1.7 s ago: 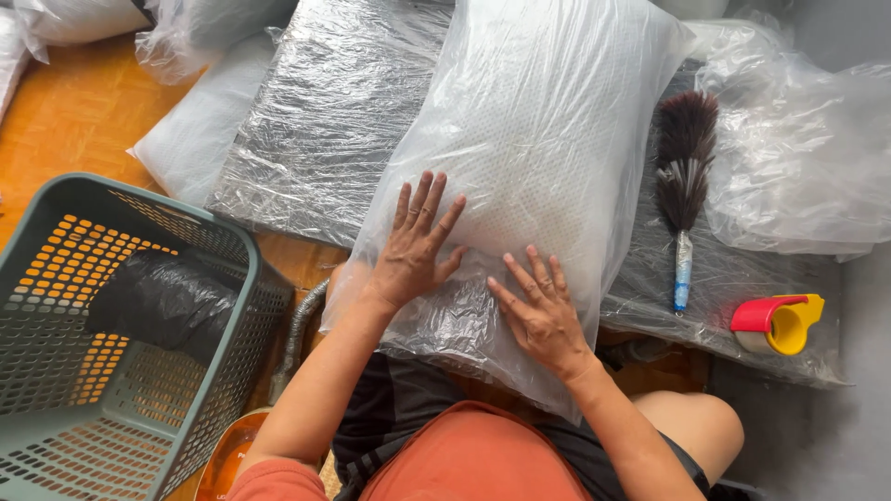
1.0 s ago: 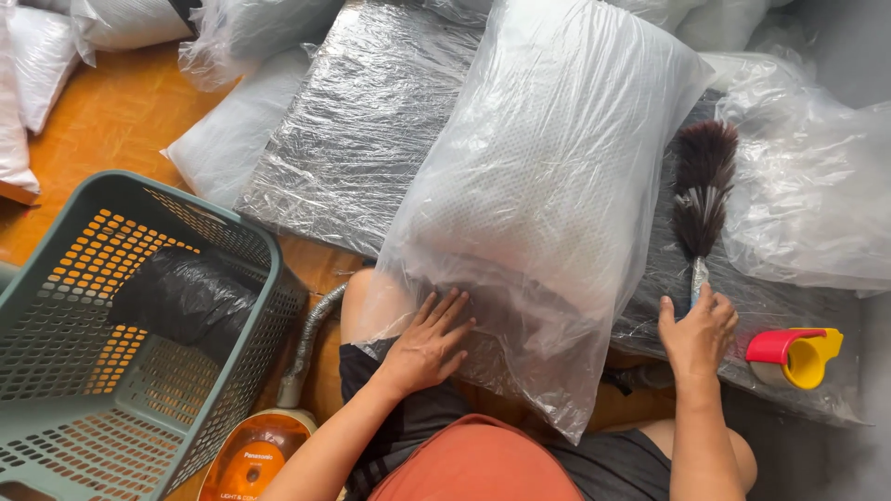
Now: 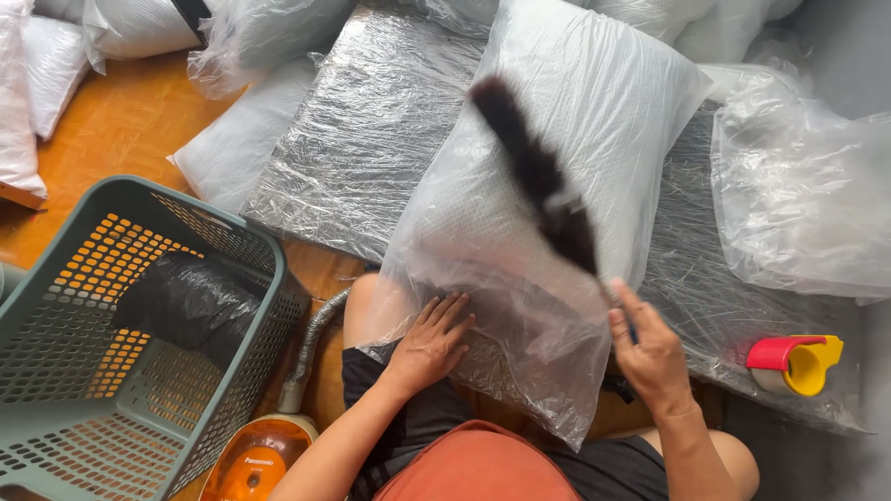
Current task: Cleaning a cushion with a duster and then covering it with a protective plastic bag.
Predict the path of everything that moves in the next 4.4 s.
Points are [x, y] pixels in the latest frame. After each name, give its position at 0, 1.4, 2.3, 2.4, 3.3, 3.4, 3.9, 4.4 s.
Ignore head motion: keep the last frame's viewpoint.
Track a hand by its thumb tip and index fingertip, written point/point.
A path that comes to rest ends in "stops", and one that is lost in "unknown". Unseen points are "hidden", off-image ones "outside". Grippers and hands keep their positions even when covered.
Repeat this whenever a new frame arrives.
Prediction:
dark feather duster with blue handle: [554, 202] [607, 206] [752, 75] [714, 98] [564, 240] [533, 275] [488, 353] [687, 248]
left hand: [465, 348]/[472, 317] [545, 264]/[491, 192] [539, 264]/[485, 203] [539, 264]/[485, 203] [439, 245]/[398, 207] [400, 242]/[374, 217] [379, 253]/[378, 239] [421, 245]/[395, 227]
right hand: [613, 313]/[614, 281] [669, 309]/[677, 281] [754, 178]/[758, 169] [726, 205]/[736, 191] [624, 353]/[631, 319] [603, 374]/[605, 338] [591, 400]/[580, 368] [676, 339]/[706, 323]

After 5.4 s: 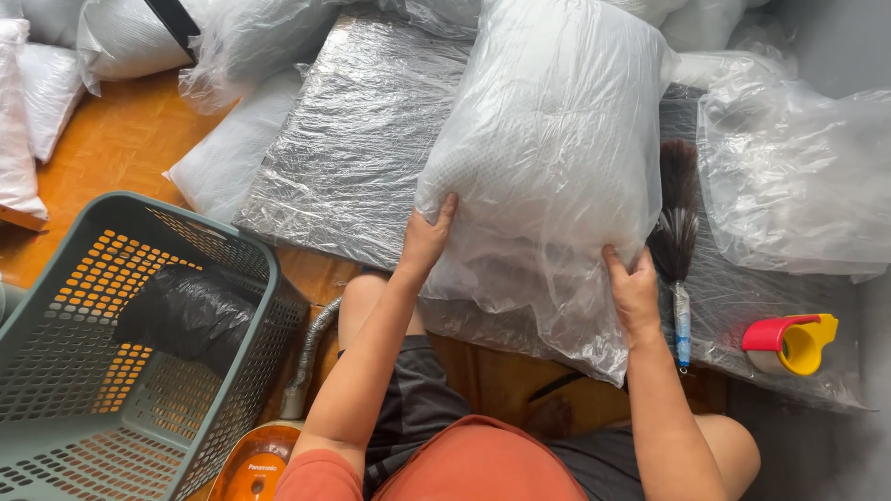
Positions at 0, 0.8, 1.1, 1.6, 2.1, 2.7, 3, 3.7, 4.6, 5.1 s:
dark feather duster with blue handle: [677, 239] [677, 239] [677, 239] [677, 239] [677, 239] [677, 239] [677, 239] [677, 239] [674, 160] [532, 211]
left hand: [460, 194]/[442, 202] [521, 197]/[522, 157] [516, 213]/[519, 170] [508, 221]/[522, 180] [499, 234]/[520, 181] [549, 179]/[519, 167] [558, 183]/[519, 171] [542, 220]/[500, 173] [456, 303]/[393, 267] [448, 309]/[402, 270]
right hand: [596, 243]/[610, 241] [534, 203]/[569, 165] [535, 216]/[548, 179] [522, 230]/[533, 194] [520, 243]/[538, 201] [534, 244]/[566, 203] [535, 244]/[565, 204] [553, 292]/[565, 259] [669, 271]/[687, 242] [591, 312]/[597, 285]

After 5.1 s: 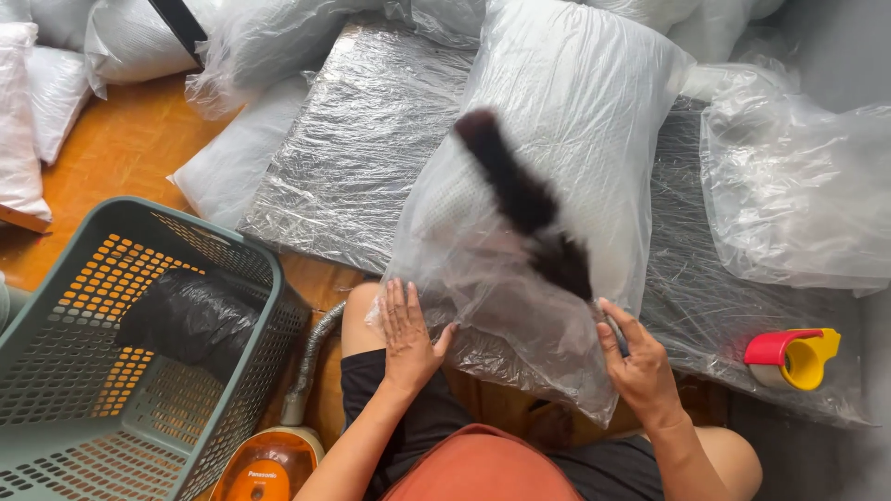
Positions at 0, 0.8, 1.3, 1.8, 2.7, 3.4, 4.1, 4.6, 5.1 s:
white cushion in a clear plastic bag: [543, 177] [543, 177] [543, 177] [554, 188] [557, 200] [553, 196] [552, 179] [567, 158] [569, 157]
dark feather duster with blue handle: [540, 230] [514, 299] [696, 253] [694, 216] stops
left hand: [453, 324]/[409, 285] [407, 307]/[381, 280] [429, 321]/[390, 276] [397, 295]/[389, 292] [428, 323]/[396, 303] [446, 276]/[457, 280] [475, 256]/[471, 232] [488, 257]/[496, 240] [462, 267]/[454, 259]
right hand: [598, 331]/[604, 304] [588, 379]/[581, 351] [691, 335]/[708, 318] [566, 389]/[584, 343] [651, 442]/[673, 431] [567, 334]/[612, 319] [613, 279]/[612, 253] [658, 265]/[680, 250] [625, 315]/[638, 307]

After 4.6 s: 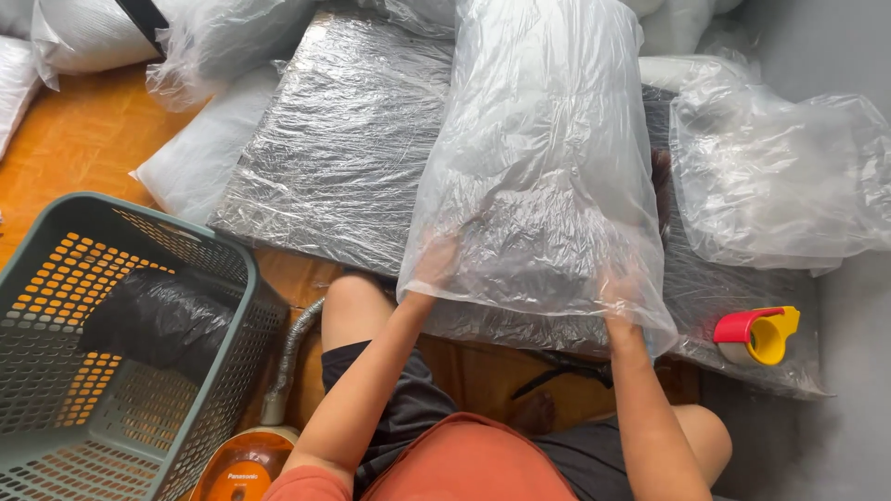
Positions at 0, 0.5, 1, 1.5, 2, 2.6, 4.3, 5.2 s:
white cushion in a clear plastic bag: [540, 150] [542, 150] [533, 155] [544, 177] [539, 183] [550, 179] [554, 156] [547, 160]
left hand: [463, 250]/[471, 233] [437, 261]/[428, 253] [439, 271]/[423, 254] [423, 254]/[423, 243] [433, 264]/[424, 242] [464, 218]/[463, 203] [458, 249]/[482, 234] [449, 283]/[472, 283]
right hand: [628, 257]/[649, 242] [597, 305]/[609, 298] [559, 325]/[564, 307] [575, 362]/[569, 330] [614, 377]/[605, 359] [509, 369]/[505, 334] [497, 260]/[478, 251] [535, 232]/[558, 177]

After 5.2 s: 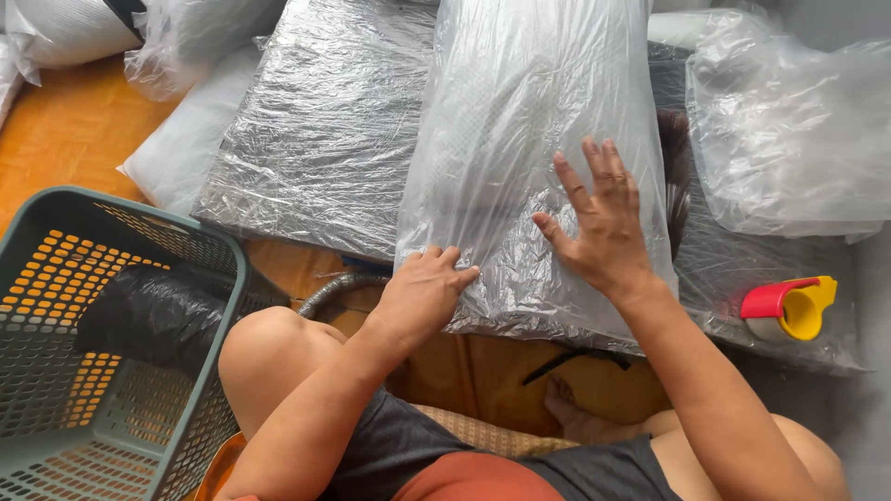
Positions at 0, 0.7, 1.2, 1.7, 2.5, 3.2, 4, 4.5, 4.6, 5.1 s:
left hand: [446, 280]/[471, 277] [496, 215]/[406, 182] [476, 215]/[406, 206] [471, 206]/[426, 219] [463, 196]/[422, 210] [465, 199]/[426, 211] [467, 202]/[426, 214] [469, 204]/[424, 199] [472, 202]/[429, 204] [471, 198]/[442, 208]
right hand: [531, 220]/[551, 159] [506, 241]/[514, 191] [506, 244]/[511, 193] [509, 243]/[517, 193] [469, 283]/[488, 246] [449, 278]/[462, 255] [473, 245]/[471, 227] [475, 362]/[457, 332] [506, 273]/[498, 243] [593, 184]/[657, 165]

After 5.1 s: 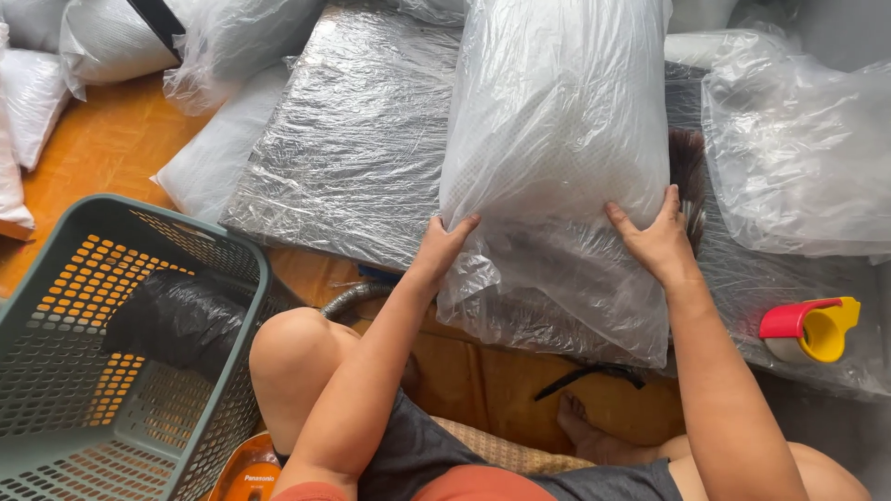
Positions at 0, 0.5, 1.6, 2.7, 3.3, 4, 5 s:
white cushion in a clear plastic bag: [557, 150] [558, 147] [558, 144] [556, 157] [549, 202] [571, 164] [605, 170]
left hand: [488, 216]/[459, 225] [492, 196]/[467, 217] [509, 194]/[480, 182] [610, 278]/[648, 251] [536, 276]/[514, 223] [515, 171]/[473, 138] [601, 287]/[604, 244]
right hand: [608, 207]/[672, 190] [603, 212]/[672, 196] [590, 231]/[652, 198] [605, 233]/[610, 218] [692, 275]/[666, 280] [667, 221]/[675, 216] [741, 299]/[748, 284]

